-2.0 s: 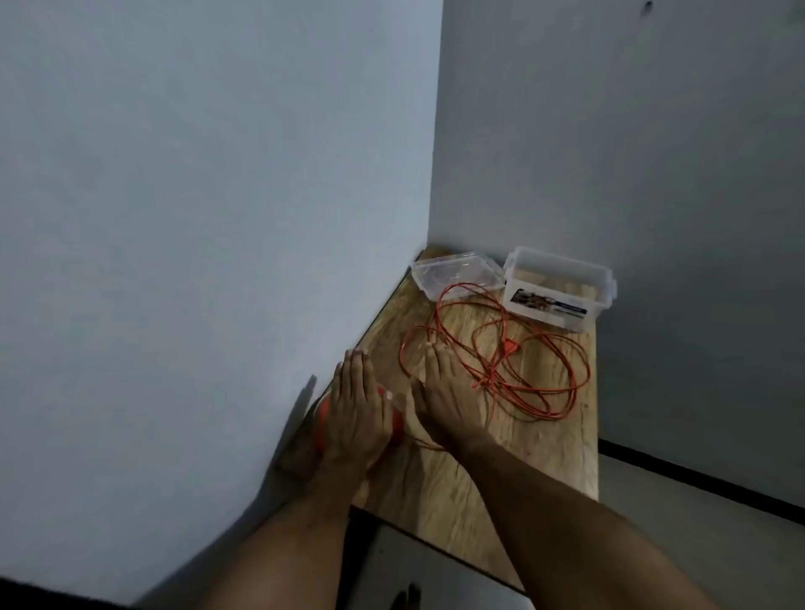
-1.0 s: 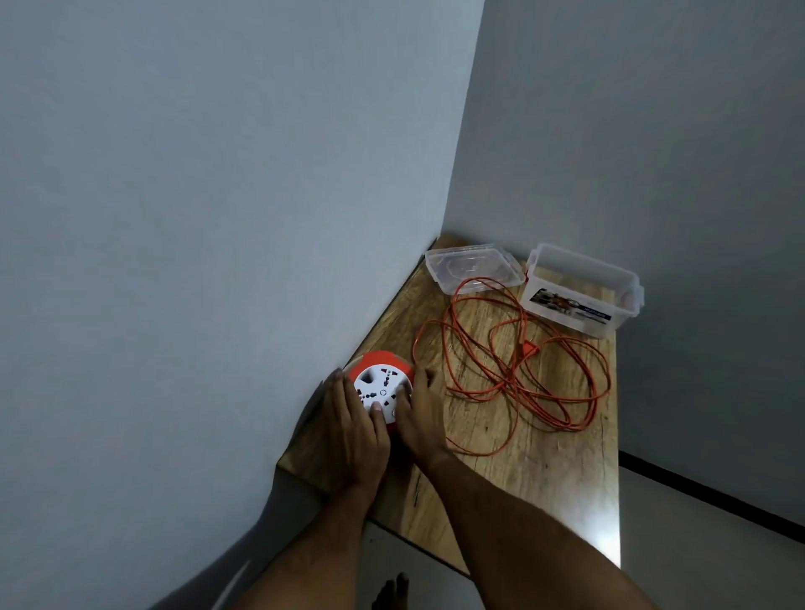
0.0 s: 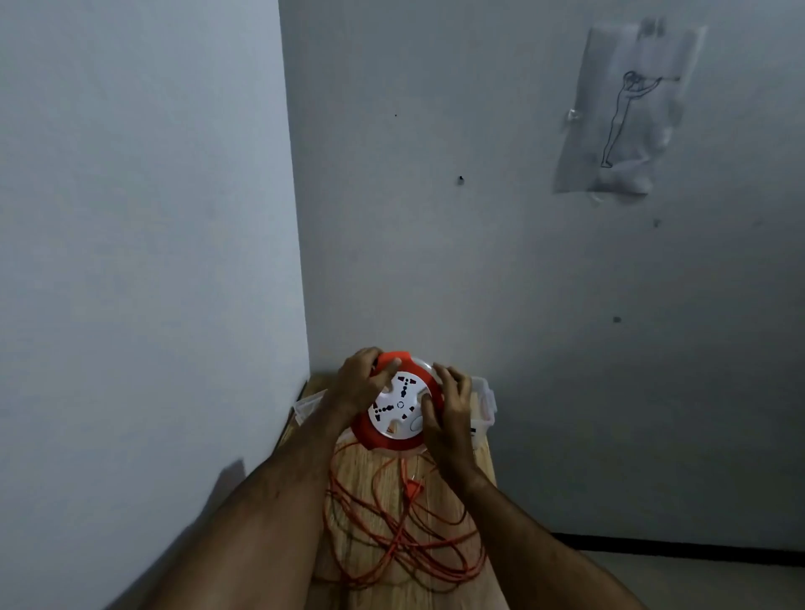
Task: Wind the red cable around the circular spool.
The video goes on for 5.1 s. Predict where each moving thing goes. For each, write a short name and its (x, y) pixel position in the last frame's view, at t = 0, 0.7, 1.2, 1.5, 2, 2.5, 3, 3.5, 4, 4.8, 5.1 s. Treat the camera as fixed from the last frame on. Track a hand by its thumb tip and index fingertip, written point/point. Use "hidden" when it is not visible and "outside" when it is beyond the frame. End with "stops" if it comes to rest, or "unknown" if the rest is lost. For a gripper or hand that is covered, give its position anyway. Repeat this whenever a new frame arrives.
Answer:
red and white circular cable spool: (400, 401) (401, 406) (375, 419) (373, 449) (384, 445) (380, 447) (375, 474) (365, 511) (349, 508) stops
red cable with plug: (402, 526) (402, 532) (399, 540) (400, 544) (392, 549) (395, 549) (395, 558) (447, 507) (443, 500) stops
left hand: (397, 360)/(388, 368) (408, 359)/(396, 375) (391, 375)/(379, 395) (392, 405)/(381, 423) (414, 412)/(396, 418) (409, 407)/(388, 424) (406, 431)/(390, 441) (403, 467)/(381, 481) (379, 457)/(371, 461) (378, 457)/(366, 472) (373, 457)/(365, 466)
right hand: (429, 395)/(437, 366) (423, 391)/(427, 365) (379, 449)/(369, 403) (370, 481)/(366, 432) (378, 429)/(405, 440) (378, 462)/(376, 447) (366, 512)/(364, 471) (349, 508)/(381, 494) (339, 547)/(346, 510) (333, 500)/(367, 492) (350, 483)/(372, 497)

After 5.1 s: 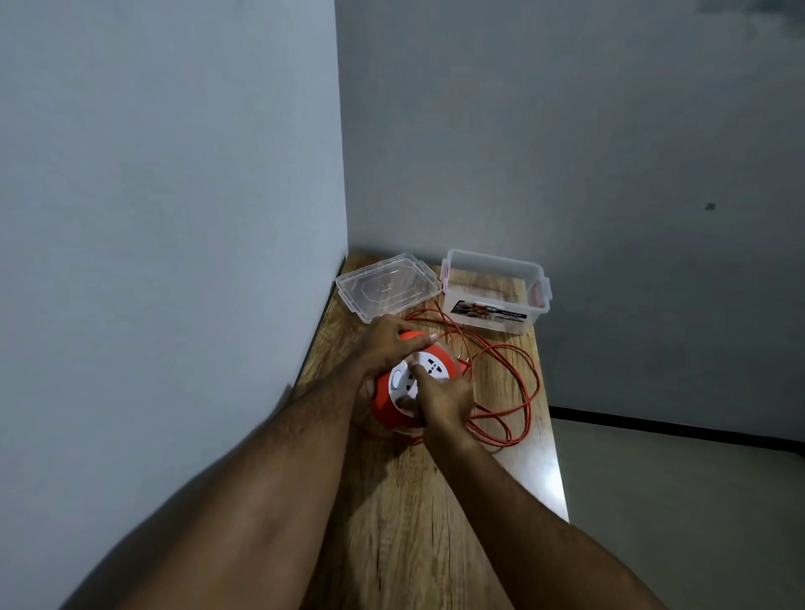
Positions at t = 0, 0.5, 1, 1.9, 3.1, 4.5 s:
red and white circular cable spool: (418, 380) (407, 376) (408, 376) (411, 363) (419, 364) (411, 371)
red cable with plug: (483, 377) (485, 371) (485, 370) (493, 368) (500, 379) (494, 380)
left hand: (435, 336)/(424, 343) (429, 329)/(414, 344) (432, 331)/(415, 347) (430, 317)/(419, 328) (433, 317)/(424, 320) (427, 325)/(410, 341)
right hand: (413, 358)/(432, 372) (418, 412)/(397, 384) (414, 419)/(396, 377) (425, 400)/(406, 358) (407, 372)/(417, 360) (389, 383)/(411, 336)

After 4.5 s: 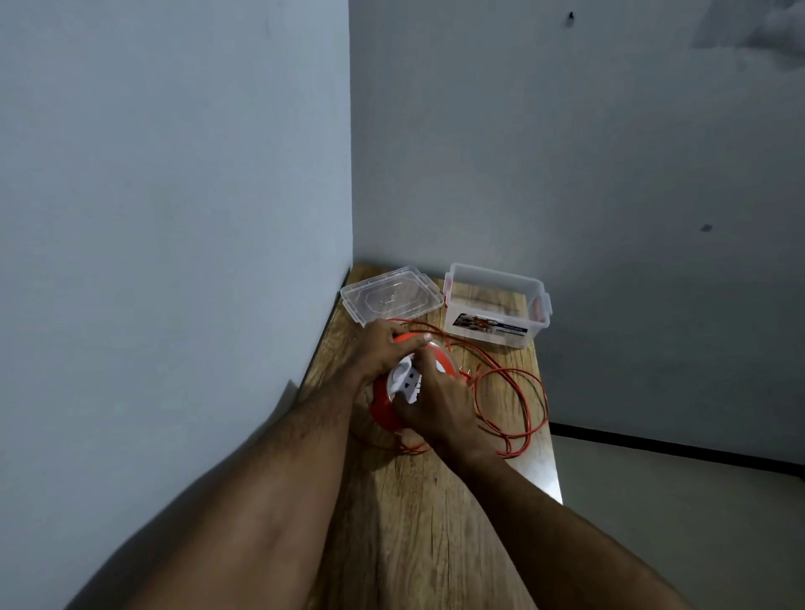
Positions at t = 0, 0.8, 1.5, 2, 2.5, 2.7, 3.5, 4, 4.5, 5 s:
red and white circular cable spool: (414, 381) (416, 373) (413, 378) (419, 369) (417, 371) (416, 373) (418, 366) (421, 368) (426, 371) (424, 362)
red cable with plug: (496, 391) (497, 391) (494, 394) (500, 396) (501, 392) (500, 392) (504, 389) (509, 392) (519, 396) (519, 393)
left hand: (430, 336)/(414, 352) (426, 324)/(411, 334) (428, 330)/(416, 340) (430, 321)/(419, 330) (430, 324)/(421, 328) (432, 328)/(420, 331) (432, 319)/(419, 330) (438, 323)/(425, 325) (443, 325)/(430, 328) (435, 316)/(422, 322)
right hand: (393, 392)/(415, 346) (408, 408)/(413, 361) (395, 386)/(414, 359) (411, 361)/(422, 360) (400, 397)/(414, 353) (396, 388)/(413, 356) (406, 376)/(417, 350) (403, 378)/(421, 354) (427, 348)/(445, 383) (407, 375)/(427, 346)

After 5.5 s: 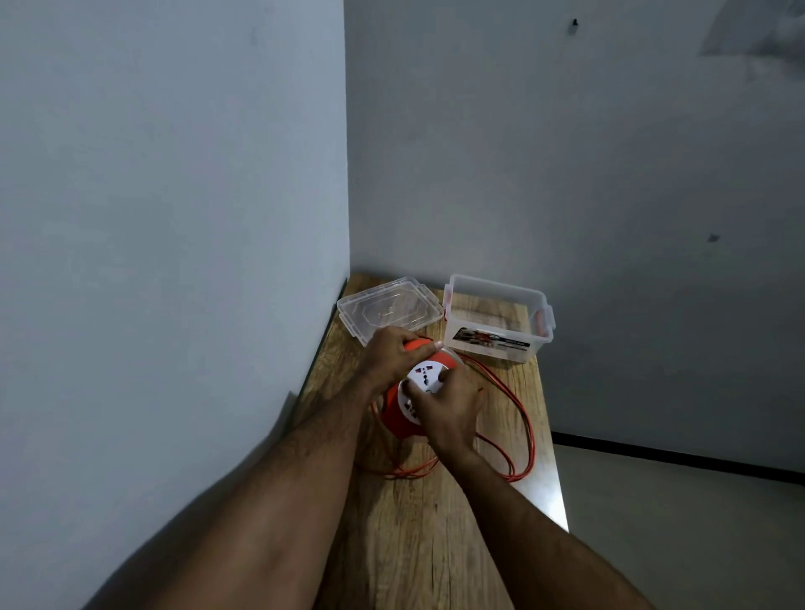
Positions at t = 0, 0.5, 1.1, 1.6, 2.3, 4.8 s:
right hand: (406, 380)/(437, 365) (428, 372)/(439, 385) (401, 388)/(426, 366) (438, 365)/(438, 394) (409, 381)/(438, 357) (416, 368)/(438, 360)

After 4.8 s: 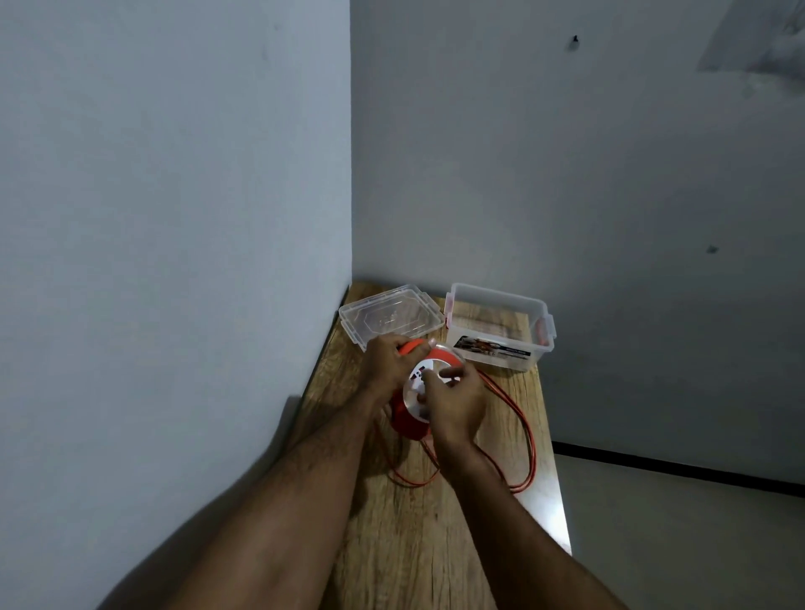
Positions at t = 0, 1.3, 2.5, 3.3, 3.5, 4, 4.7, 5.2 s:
red and white circular cable spool: (430, 387) (435, 392) (427, 407) (431, 396) (437, 393) (440, 365) (444, 349) (447, 357)
red cable with plug: (527, 430) (528, 431) (530, 433) (526, 435) (528, 431) (457, 444) (436, 423) (454, 438)
left hand: (432, 340)/(420, 346) (437, 345)/(425, 351) (445, 360)/(437, 358) (441, 339)/(431, 352) (449, 336)/(440, 351) (454, 306)/(442, 323) (458, 287)/(446, 308) (475, 300)/(462, 313)
right hand: (418, 375)/(439, 368) (430, 379)/(432, 392) (411, 432)/(423, 388) (419, 438)/(426, 390) (426, 454)/(423, 384) (418, 378)/(440, 338) (442, 396)/(438, 356) (437, 403)/(436, 345)

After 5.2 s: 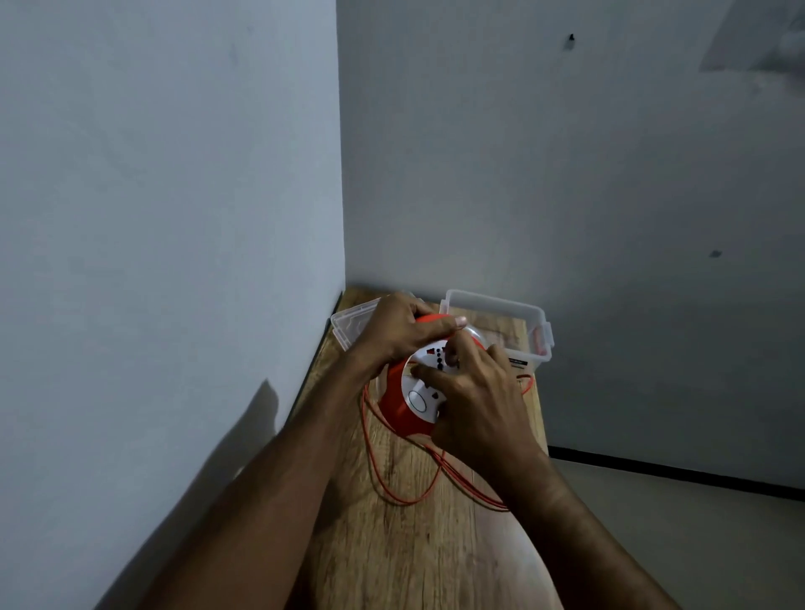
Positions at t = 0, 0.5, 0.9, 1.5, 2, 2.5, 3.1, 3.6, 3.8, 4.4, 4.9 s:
red and white circular cable spool: (435, 376) (440, 372) (438, 365) (435, 381) (436, 394) (421, 391) (433, 389) (437, 389) (427, 381) (431, 392) (432, 391)
red cable with plug: (441, 464) (441, 462) (417, 446) (443, 464) (438, 472) (437, 475) (441, 468) (434, 481) (429, 486) (441, 473) (440, 468)
left hand: (464, 317)/(451, 329) (472, 314)/(451, 329) (451, 304)/(440, 319) (462, 321)/(450, 332) (449, 334)/(431, 354) (436, 329)/(422, 351) (447, 328)/(435, 346) (445, 326)/(431, 345) (441, 317)/(431, 331) (462, 339)/(449, 348) (455, 331)/(440, 346)
right hand: (424, 426)/(423, 364) (416, 364)/(461, 347) (423, 389)/(434, 377) (417, 426)/(424, 365) (410, 388)/(454, 366) (423, 448)/(412, 386) (417, 418)/(430, 368) (413, 395)/(431, 388) (421, 422)/(421, 389) (417, 429)/(425, 373) (412, 377)/(447, 364)

